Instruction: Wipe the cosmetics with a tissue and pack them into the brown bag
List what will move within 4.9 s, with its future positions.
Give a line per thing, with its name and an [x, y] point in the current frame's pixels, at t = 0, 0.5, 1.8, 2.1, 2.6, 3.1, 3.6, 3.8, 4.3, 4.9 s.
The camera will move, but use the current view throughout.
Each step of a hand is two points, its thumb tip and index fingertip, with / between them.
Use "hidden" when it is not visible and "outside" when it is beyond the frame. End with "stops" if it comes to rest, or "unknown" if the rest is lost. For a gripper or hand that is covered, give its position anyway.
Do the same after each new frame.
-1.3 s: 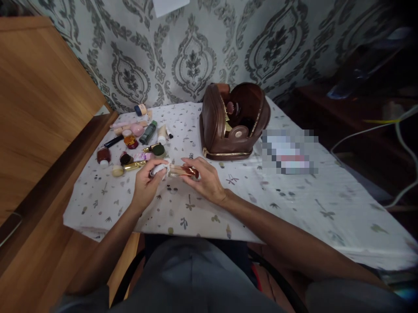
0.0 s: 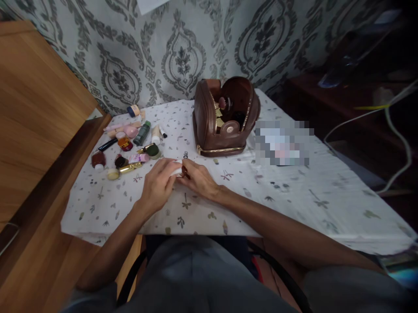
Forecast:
gold compact with black round centre: [184, 171] [170, 172] [186, 173] [179, 165] [178, 169] [181, 170] [187, 170] [180, 162] stops
white tissue: [176, 171] [150, 172] [184, 168] [161, 168] [159, 173] [172, 169] [183, 167] [164, 166] [167, 166] [176, 173]
left hand: [175, 172]/[183, 167] [156, 169]/[157, 165] [180, 173]/[189, 170] [165, 169]/[169, 165] [161, 173]/[165, 167] [169, 175]/[178, 169] [177, 172]/[188, 168] [167, 167]/[173, 161] [164, 171]/[172, 164] [172, 178]/[182, 173]
right hand: [176, 177]/[179, 173] [175, 177]/[176, 171] [179, 178]/[183, 175] [178, 172]/[181, 167] [178, 175]/[175, 165] [179, 176]/[184, 177] [181, 173]/[179, 172] [178, 170]/[182, 164] [179, 173]/[180, 160] [184, 168]/[179, 166]

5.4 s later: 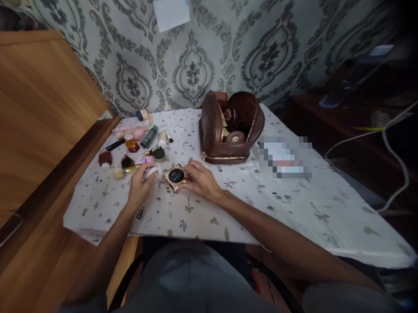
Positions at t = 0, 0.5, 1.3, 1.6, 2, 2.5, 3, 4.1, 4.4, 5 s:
white tissue: [151, 172] [159, 172] [160, 175] [163, 167] [178, 160] [168, 170] [170, 164] [178, 183] [162, 185] [160, 175]
left hand: [157, 172]/[156, 168] [163, 172]/[164, 170] [163, 175]/[165, 173] [168, 168]/[169, 166] [180, 161]/[182, 160] [171, 171]/[176, 171] [173, 165]/[175, 166] [180, 183]/[184, 181] [165, 186]/[169, 182] [165, 175]/[167, 174]
right hand: [177, 186]/[178, 172] [177, 188]/[178, 170] [180, 180]/[178, 171] [180, 180]/[179, 167] [180, 181]/[182, 157] [181, 180]/[183, 156] [179, 188]/[182, 155] [182, 188]/[177, 160] [180, 187]/[170, 163] [179, 188]/[173, 160]

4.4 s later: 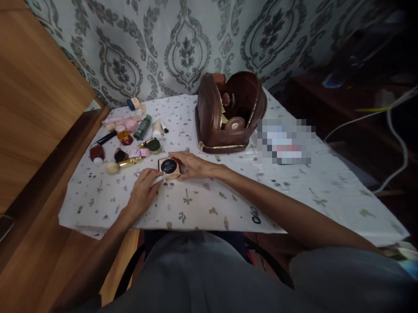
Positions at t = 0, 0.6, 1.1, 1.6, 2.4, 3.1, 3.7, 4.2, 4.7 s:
gold compact with black round centre: [169, 167] [170, 168] [170, 167] [171, 167] [171, 167] [170, 167] [175, 169] [180, 170] [172, 165]
white tissue: [159, 179] [156, 169] [157, 166] [162, 164] [161, 174] [164, 178] [172, 164] [179, 162] [174, 180]
left hand: [162, 179]/[165, 175] [161, 168]/[163, 167] [162, 166]/[164, 166] [166, 164]/[168, 165] [165, 173]/[168, 172] [168, 177]/[170, 175] [176, 164]/[177, 166] [180, 162]/[184, 164] [175, 179]/[179, 178]
right hand: [178, 179]/[166, 155] [177, 180]/[169, 152] [177, 181]/[170, 149] [176, 181]/[170, 150] [176, 181]/[170, 149] [176, 181]/[171, 149] [176, 183]/[174, 143] stops

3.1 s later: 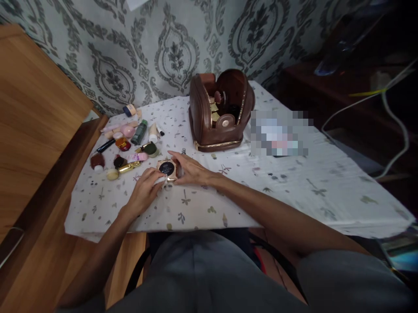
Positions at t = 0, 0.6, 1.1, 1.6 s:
gold compact with black round centre: [167, 170] [171, 171] [177, 172] [168, 167]
white tissue: [161, 180] [168, 166] [175, 164] [170, 181]
left hand: [164, 179]/[167, 177] [172, 166]/[174, 167] [176, 164]/[180, 165] [171, 181]/[175, 179]

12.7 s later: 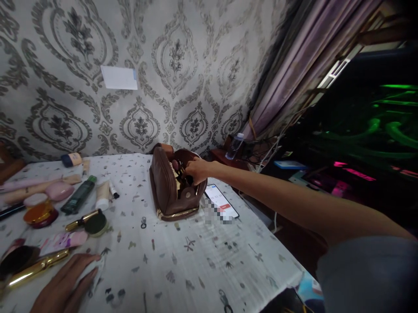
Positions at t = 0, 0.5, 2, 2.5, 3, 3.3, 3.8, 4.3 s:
white tissue: hidden [95, 273] hidden hidden [93, 268] [91, 268] [83, 275] [52, 275]
right hand: [194, 186]/[183, 178] [197, 185]/[180, 165] [192, 180]/[181, 177] [193, 168]/[190, 166] [216, 230]/[210, 231] [171, 258]/[166, 262] [131, 261]/[126, 263] [126, 264]/[124, 266]

